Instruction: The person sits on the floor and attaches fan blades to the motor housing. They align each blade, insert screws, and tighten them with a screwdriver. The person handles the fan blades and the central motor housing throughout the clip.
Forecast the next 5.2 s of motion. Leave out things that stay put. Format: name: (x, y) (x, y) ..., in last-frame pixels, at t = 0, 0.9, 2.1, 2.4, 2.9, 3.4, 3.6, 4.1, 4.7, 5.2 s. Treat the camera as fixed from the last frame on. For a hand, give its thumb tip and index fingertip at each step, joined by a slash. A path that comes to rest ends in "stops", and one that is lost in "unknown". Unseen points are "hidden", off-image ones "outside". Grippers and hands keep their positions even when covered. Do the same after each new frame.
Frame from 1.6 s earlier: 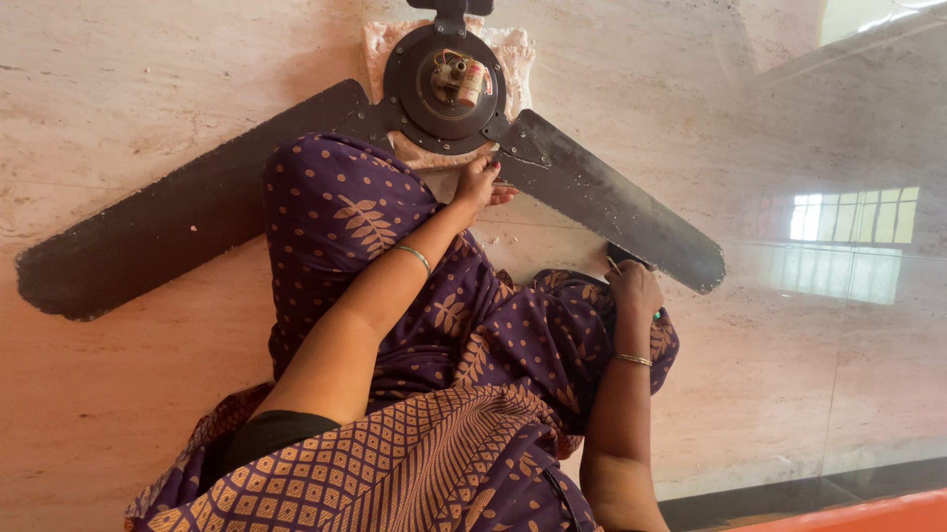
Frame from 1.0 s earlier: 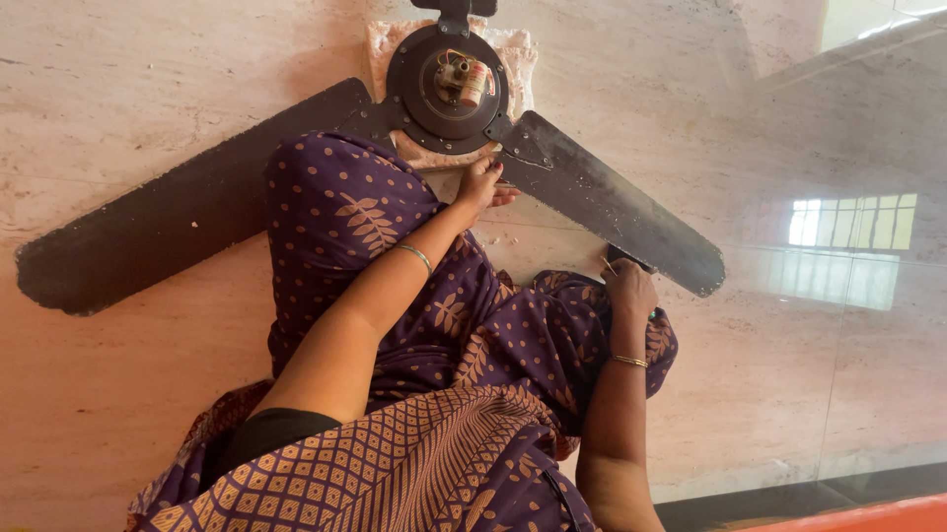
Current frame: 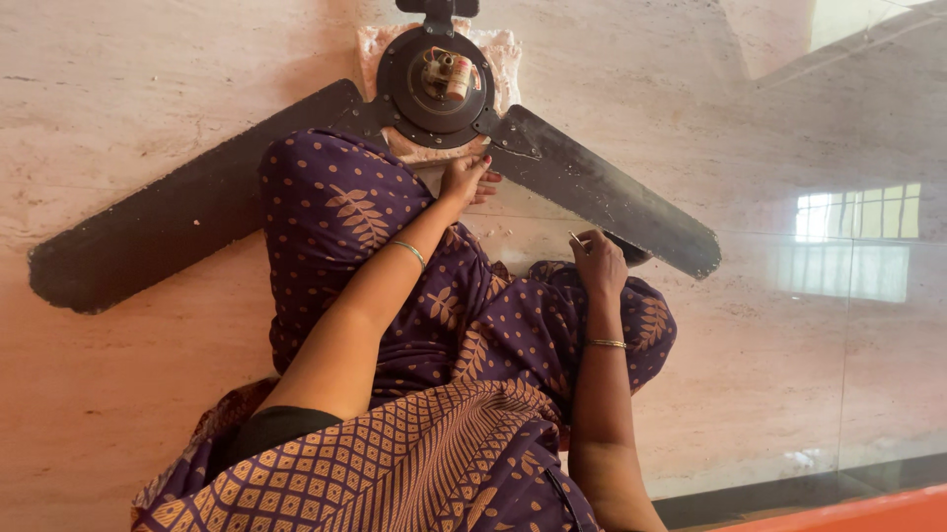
green-handled screwdriver: (590, 256) (588, 253) (585, 254) (587, 254) (592, 242) (531, 214) (524, 221) (521, 226) (518, 227) (514, 133)
left hand: (488, 156)/(490, 169) (485, 156)/(488, 169) (484, 157)/(489, 167) (485, 156)/(489, 167) (487, 158)/(489, 169) (489, 163)/(493, 174) (491, 160)/(492, 174) (489, 166)/(484, 156) (442, 139)/(425, 95) (450, 134)/(427, 93)
right hand: (574, 242)/(581, 239) (568, 240)/(576, 236) (567, 240)/(575, 236) (568, 241)/(574, 237) (575, 222)/(583, 219) (517, 197)/(518, 188) (512, 212)/(513, 199) (508, 218)/(510, 208) (505, 219)/(507, 211) (494, 132)/(501, 129)

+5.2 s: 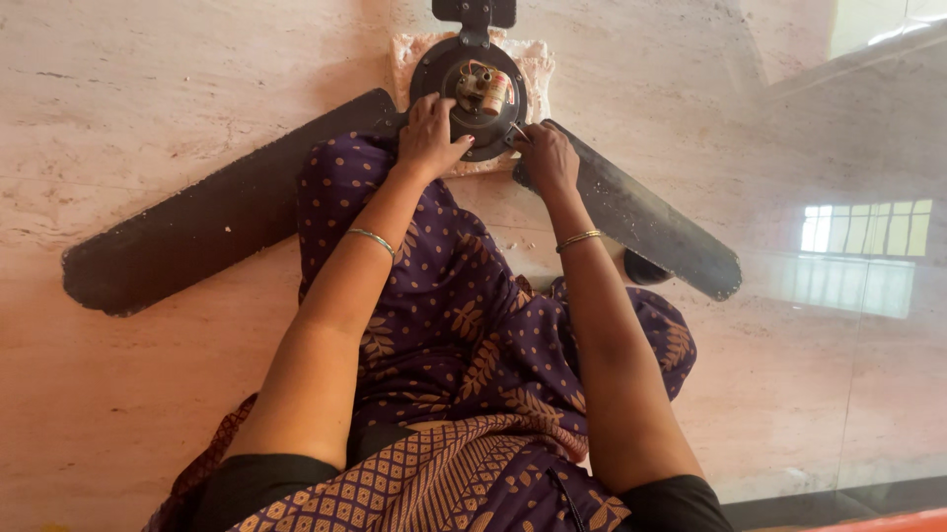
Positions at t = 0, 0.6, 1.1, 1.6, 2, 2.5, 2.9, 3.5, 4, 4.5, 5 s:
green-handled screwdriver: (534, 143) (536, 143) (537, 144) (538, 148) (536, 146) (538, 148) (536, 152) (534, 154) (529, 157) (532, 158) (507, 245)
right hand: (515, 142)/(521, 139) (508, 143)/(516, 137) (512, 135)/(521, 135) (504, 140)/(522, 136) (510, 141)/(519, 136) (507, 144)/(522, 135) (508, 139)/(521, 138) (514, 140)/(520, 143) (513, 143)/(517, 141) (507, 140)/(519, 136) (496, 242)/(494, 228)

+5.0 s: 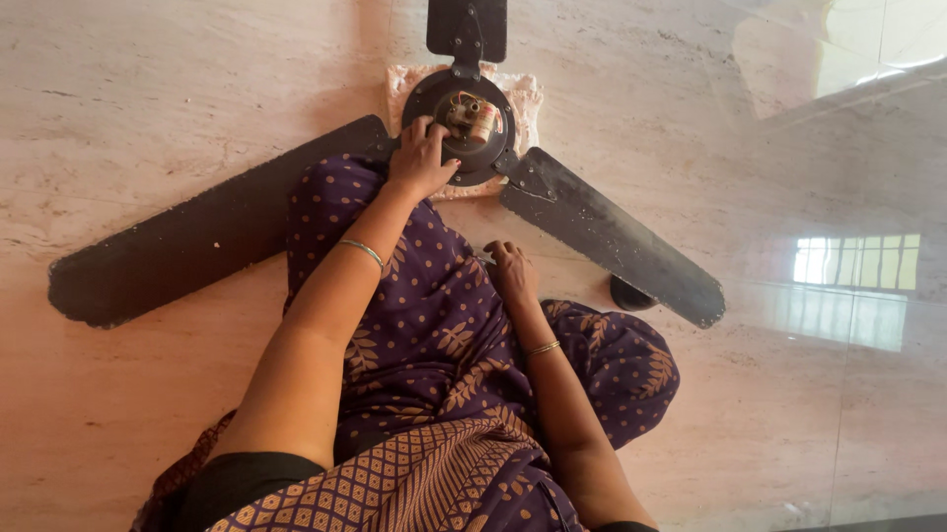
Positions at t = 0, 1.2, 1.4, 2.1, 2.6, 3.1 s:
left hand: (457, 164)/(445, 133) (450, 176)/(443, 118) (451, 173)/(444, 115) (456, 169)/(446, 110) (443, 167)/(446, 115) (436, 145)/(441, 114)
right hand: (488, 261)/(486, 247) (531, 208)/(545, 197) (535, 223)/(542, 207) (529, 252)/(530, 244) (516, 233)/(508, 227) (512, 147)/(513, 140)

